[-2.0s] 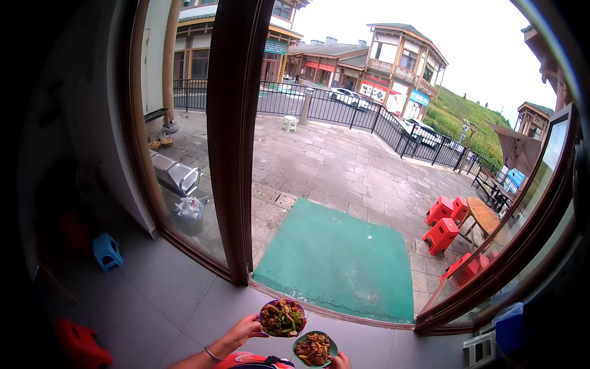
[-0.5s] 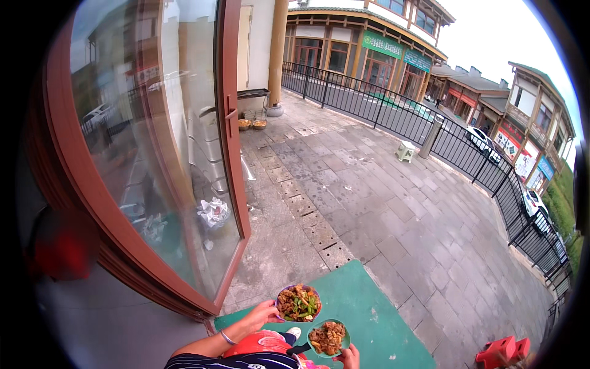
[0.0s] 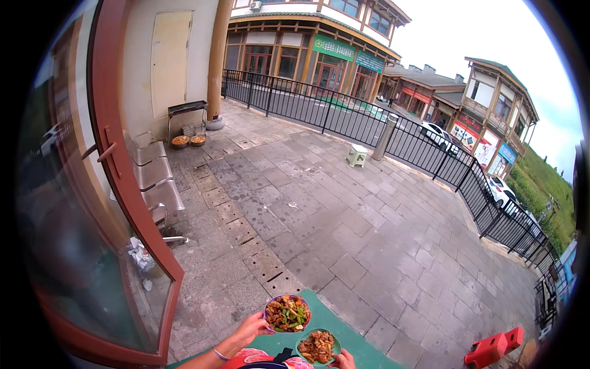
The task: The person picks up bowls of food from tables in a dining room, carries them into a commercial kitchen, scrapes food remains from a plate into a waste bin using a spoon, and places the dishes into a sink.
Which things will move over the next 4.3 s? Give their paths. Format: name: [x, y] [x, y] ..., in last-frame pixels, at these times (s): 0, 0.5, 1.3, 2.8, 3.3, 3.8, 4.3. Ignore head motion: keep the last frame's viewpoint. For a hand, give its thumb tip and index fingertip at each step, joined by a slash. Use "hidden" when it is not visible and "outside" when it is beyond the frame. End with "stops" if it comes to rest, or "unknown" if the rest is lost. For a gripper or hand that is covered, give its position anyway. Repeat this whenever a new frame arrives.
purple plastic bowl: [288, 314] [295, 257] [285, 191] [220, 135] [206, 131] [201, 131] [199, 134]
green plastic bowl: hidden [326, 280] [311, 200] [239, 138] [223, 130] [214, 131] [206, 140]
left hand: [268, 325]/[273, 316] [281, 270]/[283, 263] [278, 197]/[278, 196] [220, 138]/[218, 139] [205, 132]/[203, 133] [200, 132]/[199, 133] [198, 133]/[197, 136]

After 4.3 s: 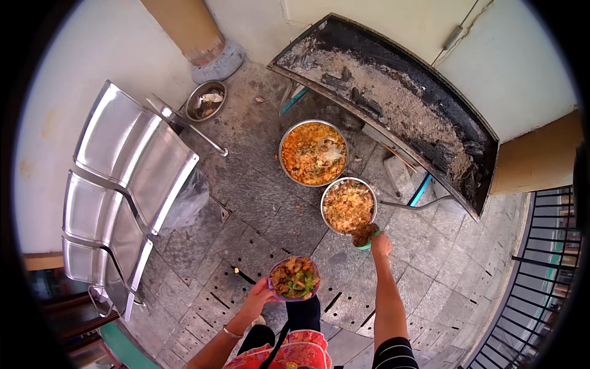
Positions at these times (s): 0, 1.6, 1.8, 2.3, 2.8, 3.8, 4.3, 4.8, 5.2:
purple plastic bowl: [294, 279] [336, 213] [321, 225] [289, 261] [215, 344] hidden hidden hidden hidden
green plastic bowl: [366, 236] [359, 233] [359, 248] [328, 251] [214, 336] outside outside outside outside
left hand: [274, 291]/[277, 279] [330, 206]/[330, 194] [315, 219]/[316, 206] [276, 266]/[271, 251] [212, 348]/[208, 338] outside outside outside outside
right hand: [378, 236]/[382, 237] [373, 236]/[373, 237] [370, 245]/[371, 246] [344, 258]/[341, 257] [226, 338]/[220, 325] outside outside outside outside

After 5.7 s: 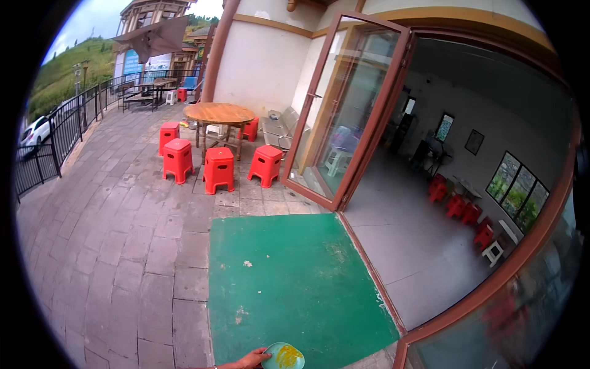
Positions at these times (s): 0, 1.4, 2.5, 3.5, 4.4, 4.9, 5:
green plastic bowl: [283, 358] [404, 239] [456, 262] [482, 274] [505, 280] [517, 290] [521, 294]
left hand: [265, 351]/[269, 350] [403, 226]/[398, 233] [456, 255]/[453, 259] [483, 267]/[480, 270] [505, 275]/[503, 277] [517, 287]/[516, 288] [521, 290]/[520, 291]
right hand: outside/[295, 363] [408, 249]/[402, 252] [459, 270]/[456, 272] [483, 278]/[480, 280] [503, 285]/[501, 286] [518, 300]/[516, 300] [520, 304]/[519, 304]

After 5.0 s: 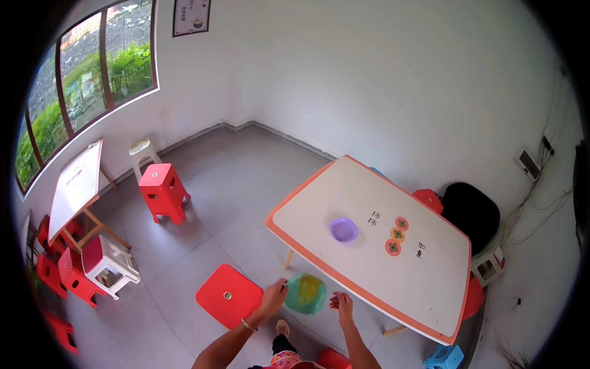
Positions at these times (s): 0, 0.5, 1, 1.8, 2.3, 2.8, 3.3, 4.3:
green plastic bowl: [305, 293] [340, 242] [328, 257] outside outside hidden hidden hidden
left hand: [287, 287]/[286, 284] [329, 230]/[331, 229] [313, 255]/[313, 253] outside outside unknown
right hand: [338, 294]/[332, 296] [357, 251]/[353, 252] [343, 259]/[341, 259] [210, 356]/[207, 356] outside unknown

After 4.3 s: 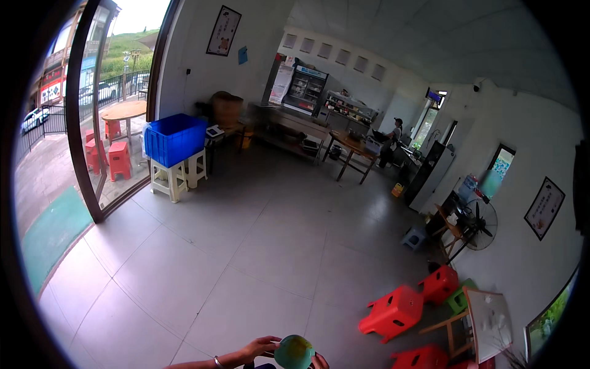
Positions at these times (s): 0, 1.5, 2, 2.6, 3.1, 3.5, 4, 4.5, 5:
green plastic bowl: [294, 352] [338, 226] [343, 199] [357, 191] [349, 170] [343, 162] [339, 160] [336, 155] [335, 153]
left hand: [277, 344]/[280, 342] [333, 216]/[332, 220] [340, 189]/[337, 194] [354, 180]/[353, 184] [346, 165]/[343, 169] [339, 160]/[338, 163] [336, 158]/[335, 161] [334, 153]/[333, 155] [333, 151]/[332, 153]
right hand: [313, 356]/[310, 352] [350, 230]/[348, 232] [352, 204]/[349, 205] [365, 196]/[363, 200] [355, 169]/[352, 171] [351, 163]/[348, 165] [344, 152]/[342, 153] [332, 149]/[330, 150] [334, 152]/[332, 153]

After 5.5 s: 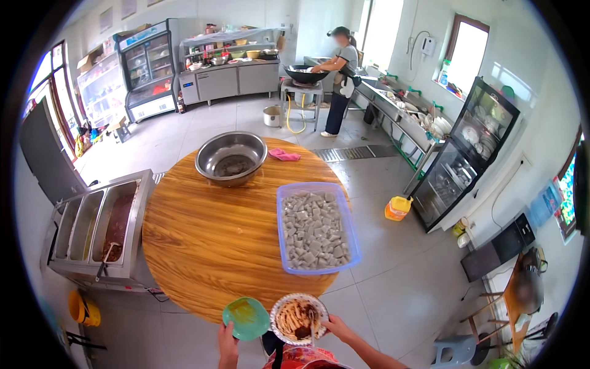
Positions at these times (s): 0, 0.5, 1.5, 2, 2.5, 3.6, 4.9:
green plastic bowl: [246, 318] [333, 309] [394, 190] [373, 159] [349, 147] [304, 106] [304, 66]
white patterned plate with leftovers and spoon: [299, 319] [370, 307] [423, 200] [409, 157] [382, 131] [324, 93] [303, 75]
left hand: [231, 323]/[232, 317] [307, 313]/[308, 309] [383, 195]/[380, 197] [361, 170]/[358, 171] [339, 160]/[335, 164] [300, 116]/[297, 121] [290, 88]/[290, 92]
right hand: [321, 322]/[316, 320] [372, 315]/[367, 314] [424, 224]/[419, 225] [408, 183]/[404, 184] [384, 155]/[380, 156] [331, 112]/[329, 114] [313, 94]/[311, 96]

